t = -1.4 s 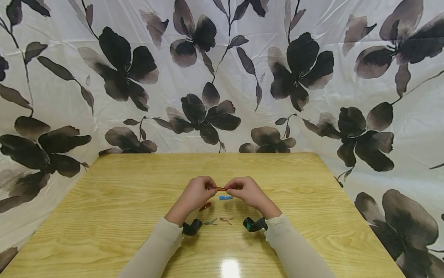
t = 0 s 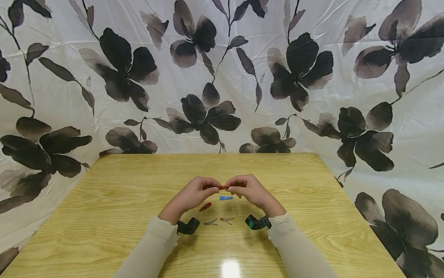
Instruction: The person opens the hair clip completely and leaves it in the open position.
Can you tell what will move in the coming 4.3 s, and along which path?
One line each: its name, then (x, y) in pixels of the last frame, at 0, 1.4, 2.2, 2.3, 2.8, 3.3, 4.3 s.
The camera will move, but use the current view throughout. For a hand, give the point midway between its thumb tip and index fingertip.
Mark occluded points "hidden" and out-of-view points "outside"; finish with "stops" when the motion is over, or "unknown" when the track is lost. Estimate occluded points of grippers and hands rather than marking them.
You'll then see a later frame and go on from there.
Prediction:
red hair clip: (223, 188) (224, 189) (225, 189) (225, 189) (225, 191) (224, 194) (225, 200)
left hand: (215, 188) (216, 189) (215, 189) (214, 189) (215, 191) (215, 193) (215, 199)
right hand: (220, 186) (221, 187) (222, 188) (222, 188) (222, 189) (222, 191) (223, 197)

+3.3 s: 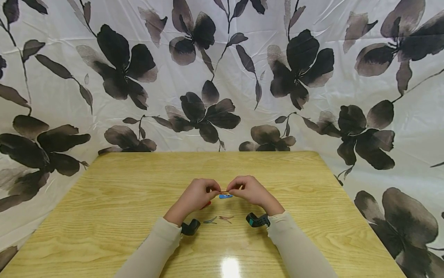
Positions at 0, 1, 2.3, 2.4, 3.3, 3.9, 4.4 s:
red hair clip: (223, 192) (224, 199) (225, 206) (225, 206) stops
left hand: (214, 192) (214, 197) (215, 203) (214, 205) (215, 207) (214, 205) (210, 200)
right hand: (222, 190) (222, 195) (222, 202) stops

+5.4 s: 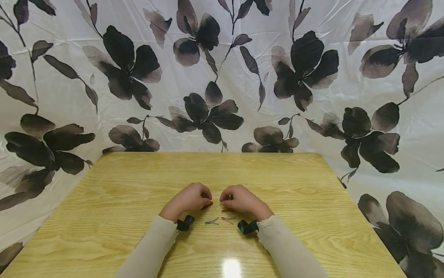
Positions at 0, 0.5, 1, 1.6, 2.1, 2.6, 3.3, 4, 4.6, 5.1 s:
red hair clip: (207, 205) (207, 205) (207, 205) (208, 205) (207, 205) (207, 205) (207, 203) (208, 195) (210, 191) (211, 189)
left hand: (205, 200) (198, 202) (195, 204) (196, 208) (196, 208) (196, 208) (194, 205) (198, 195) (199, 192) (200, 189)
right hand: (215, 201) (210, 201) (207, 201) (205, 202) (204, 204) (203, 203) (205, 201) (205, 193) (208, 189) (209, 187)

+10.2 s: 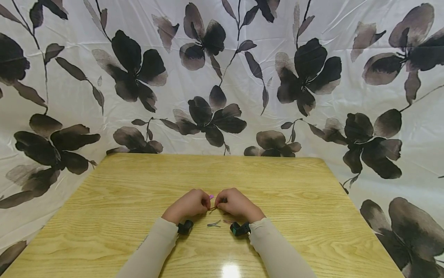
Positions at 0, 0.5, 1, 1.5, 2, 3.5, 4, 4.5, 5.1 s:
pink hair clip: (211, 197) (211, 197) (211, 197) (211, 197) (208, 198) (208, 192) (211, 192) (213, 191) (216, 189)
left hand: (202, 208) (201, 207) (200, 199) (198, 199) (199, 200) (198, 195) (199, 193) (203, 192) (205, 188)
right hand: (211, 205) (211, 203) (210, 196) (207, 194) (205, 195) (206, 191) (208, 190) (210, 190) (212, 187)

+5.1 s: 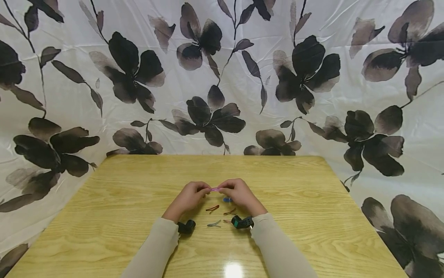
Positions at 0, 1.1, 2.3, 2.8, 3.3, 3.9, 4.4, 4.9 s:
pink hair clip: (215, 189) (215, 190) (215, 192) (214, 194) (212, 198) stops
left hand: (205, 188) (206, 190) (206, 191) (205, 194) (204, 197) (203, 200) stops
right hand: (212, 188) (214, 189) (212, 190) (210, 192) (210, 195) stops

